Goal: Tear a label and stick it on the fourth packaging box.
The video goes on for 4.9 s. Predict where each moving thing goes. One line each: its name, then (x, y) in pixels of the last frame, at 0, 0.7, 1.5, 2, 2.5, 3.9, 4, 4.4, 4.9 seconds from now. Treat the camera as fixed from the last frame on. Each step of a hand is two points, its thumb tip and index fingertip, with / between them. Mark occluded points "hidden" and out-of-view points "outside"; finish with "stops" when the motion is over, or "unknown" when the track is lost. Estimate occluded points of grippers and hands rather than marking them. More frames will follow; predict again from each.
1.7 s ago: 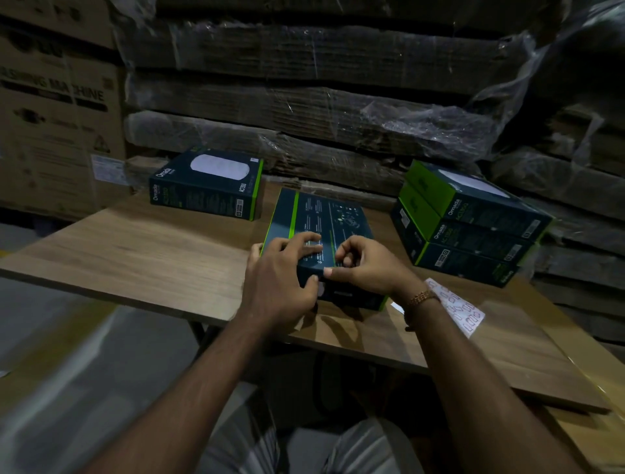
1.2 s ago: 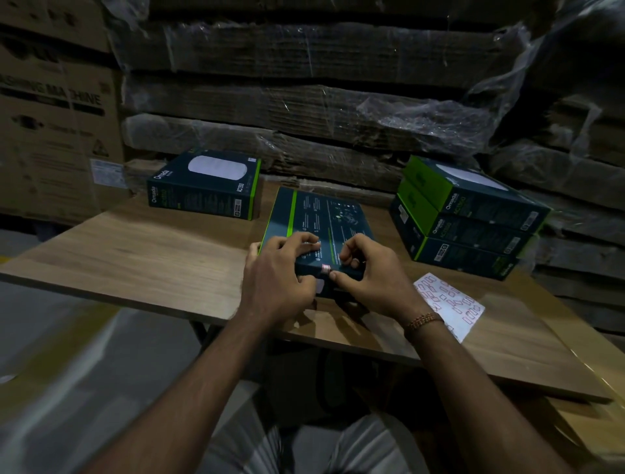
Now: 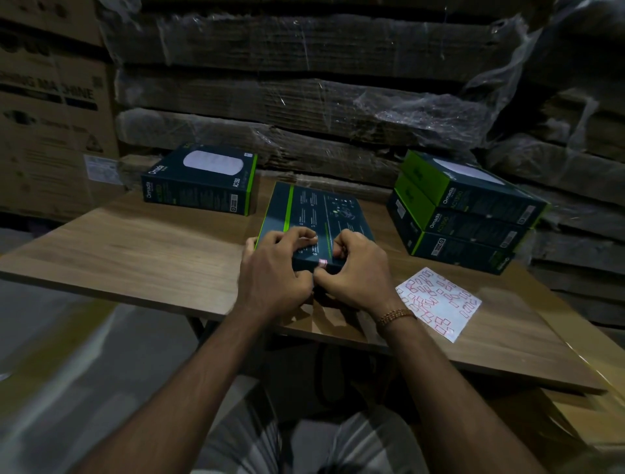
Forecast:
left hand: (307, 273)/(311, 235) (305, 272)/(309, 232) (323, 263)/(313, 233) (318, 266)/(313, 233) (324, 266)/(313, 232) (317, 262)/(316, 239) (317, 263)/(317, 248) (322, 267)/(321, 258) (324, 263)/(314, 241)
right hand: (317, 268)/(338, 260) (319, 270)/(341, 259) (325, 269)/(344, 259) (324, 267)/(344, 260) (324, 268)/(344, 260) (337, 270)/(331, 256) stops

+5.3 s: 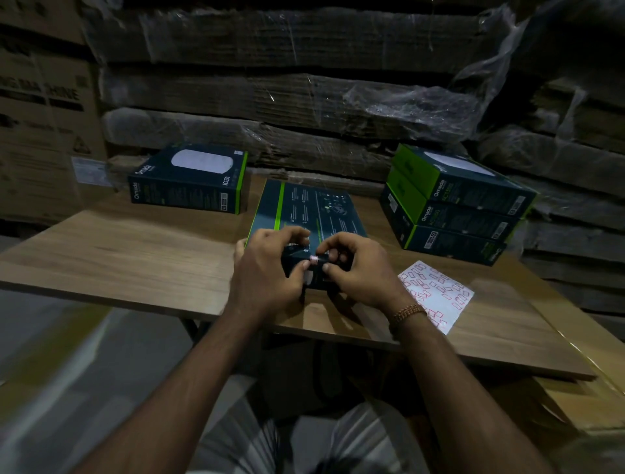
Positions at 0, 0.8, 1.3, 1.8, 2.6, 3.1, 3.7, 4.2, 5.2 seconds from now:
right hand: (323, 266)/(320, 252) (315, 261)/(322, 255) (318, 266)/(323, 255) (315, 263)/(323, 254) (315, 263)/(323, 254) (319, 252)/(324, 249) (316, 250)/(325, 247) (318, 243)/(326, 246) (322, 251)/(327, 246)

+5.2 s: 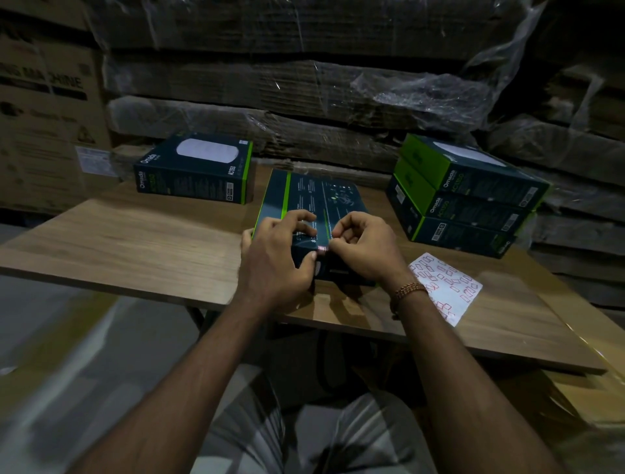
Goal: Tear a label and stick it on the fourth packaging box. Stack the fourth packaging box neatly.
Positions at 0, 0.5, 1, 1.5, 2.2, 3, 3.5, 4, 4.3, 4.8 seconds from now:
teal and green packaging box: (314, 219) (314, 219) (314, 219) (323, 222) (311, 225) (309, 223) (334, 229) (350, 232) (349, 224) (374, 232)
left hand: (314, 254)/(309, 215) (314, 254)/(309, 215) (313, 257)/(311, 215) (291, 227)/(297, 212) (239, 217)/(229, 224) (324, 237)/(297, 254) (259, 225)/(274, 237) (259, 202)/(265, 222) (259, 200)/(281, 227) (334, 206)/(331, 225)
right hand: (330, 242)/(335, 237) (328, 242)/(334, 236) (330, 238)/(335, 234) (340, 279)/(352, 236) (340, 276)/(352, 242) (352, 266)/(355, 243) (441, 211)/(449, 219) (454, 232)/(425, 239) (424, 230)/(410, 228) (445, 214)/(483, 230)

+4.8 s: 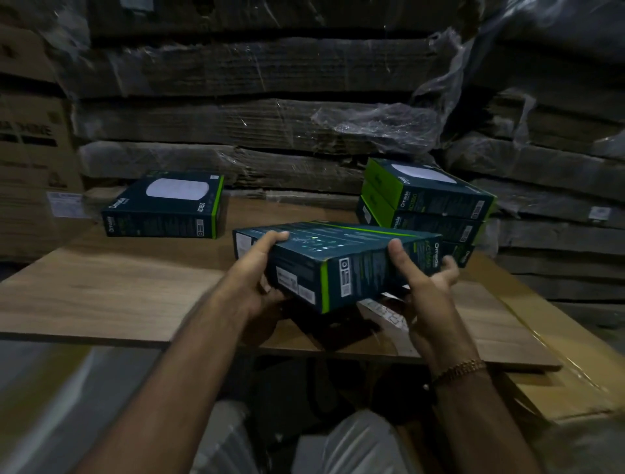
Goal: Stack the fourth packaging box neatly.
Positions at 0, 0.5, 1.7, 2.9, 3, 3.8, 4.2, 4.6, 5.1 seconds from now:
teal and green packaging box: (334, 258) (332, 259) (305, 258) (293, 257) stops
white sheet of red labels: (387, 313) (387, 313) (387, 313) (387, 313) (387, 313) (429, 308) (427, 306) (423, 306) (420, 305)
left hand: (294, 237)/(296, 253) (261, 218)/(285, 240) (232, 228)/(264, 244) (344, 302)/(351, 288) (362, 302)/(369, 284) (399, 314)/(406, 289) (397, 312)/(405, 291) (393, 314)/(400, 293) (399, 301)/(397, 292)
right hand: (389, 238)/(432, 247) (369, 258)/(391, 253) (319, 294)/(372, 274) (342, 297)/(361, 277) (373, 297)/(376, 281) (440, 303)/(425, 297) (455, 310)/(436, 291) (452, 307)/(436, 296) (430, 308)/(417, 300)

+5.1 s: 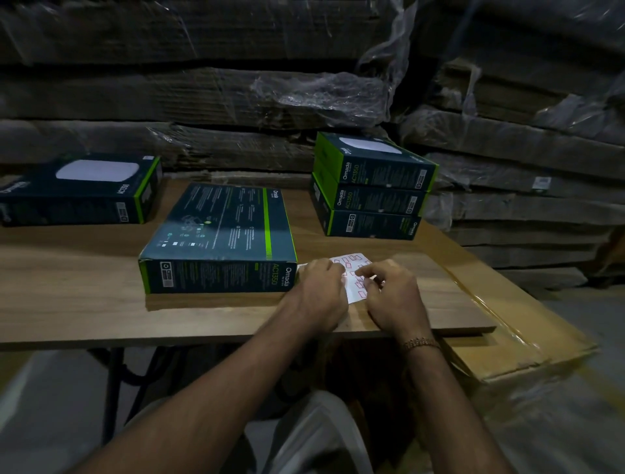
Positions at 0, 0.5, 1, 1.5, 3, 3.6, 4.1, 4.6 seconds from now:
white sheet of red labels: (350, 277) (349, 278) (349, 278) (347, 278) (350, 276) (288, 293) stops
small red and white label: hidden hidden hidden hidden (364, 280) (364, 279) (279, 245) hidden
left hand: (339, 276)/(339, 267) (331, 285)/(343, 269) (334, 285)/(343, 271) (333, 288)/(343, 274) (333, 287)/(346, 269) (306, 264)/(325, 242) (191, 253)/(207, 246) (195, 263)/(204, 247)
right hand: (371, 281)/(359, 273) (368, 285)/(353, 284) (372, 282)/(357, 285) (365, 282)/(357, 284) (369, 271)/(365, 273) (366, 273)/(364, 274) (284, 239)/(282, 242) (219, 250)/(215, 246)

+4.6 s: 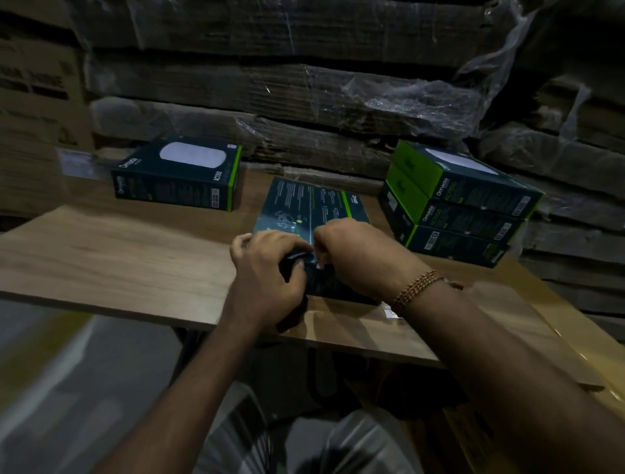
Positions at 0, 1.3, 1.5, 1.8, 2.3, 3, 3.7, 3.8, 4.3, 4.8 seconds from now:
left hand: (299, 264)/(308, 249) (312, 266)/(299, 222) (312, 265)/(299, 222) (311, 266)/(298, 221) (312, 265)/(296, 219) (311, 266)/(295, 217) (313, 276)/(296, 216) (313, 278)/(297, 217) (309, 265)/(296, 216) (310, 264)/(297, 219)
right hand: (324, 255)/(318, 250) (315, 252)/(306, 237) (316, 253)/(308, 241) (314, 251)/(306, 239) (311, 248)/(307, 238) (337, 257)/(326, 251) (317, 262)/(318, 257) stops

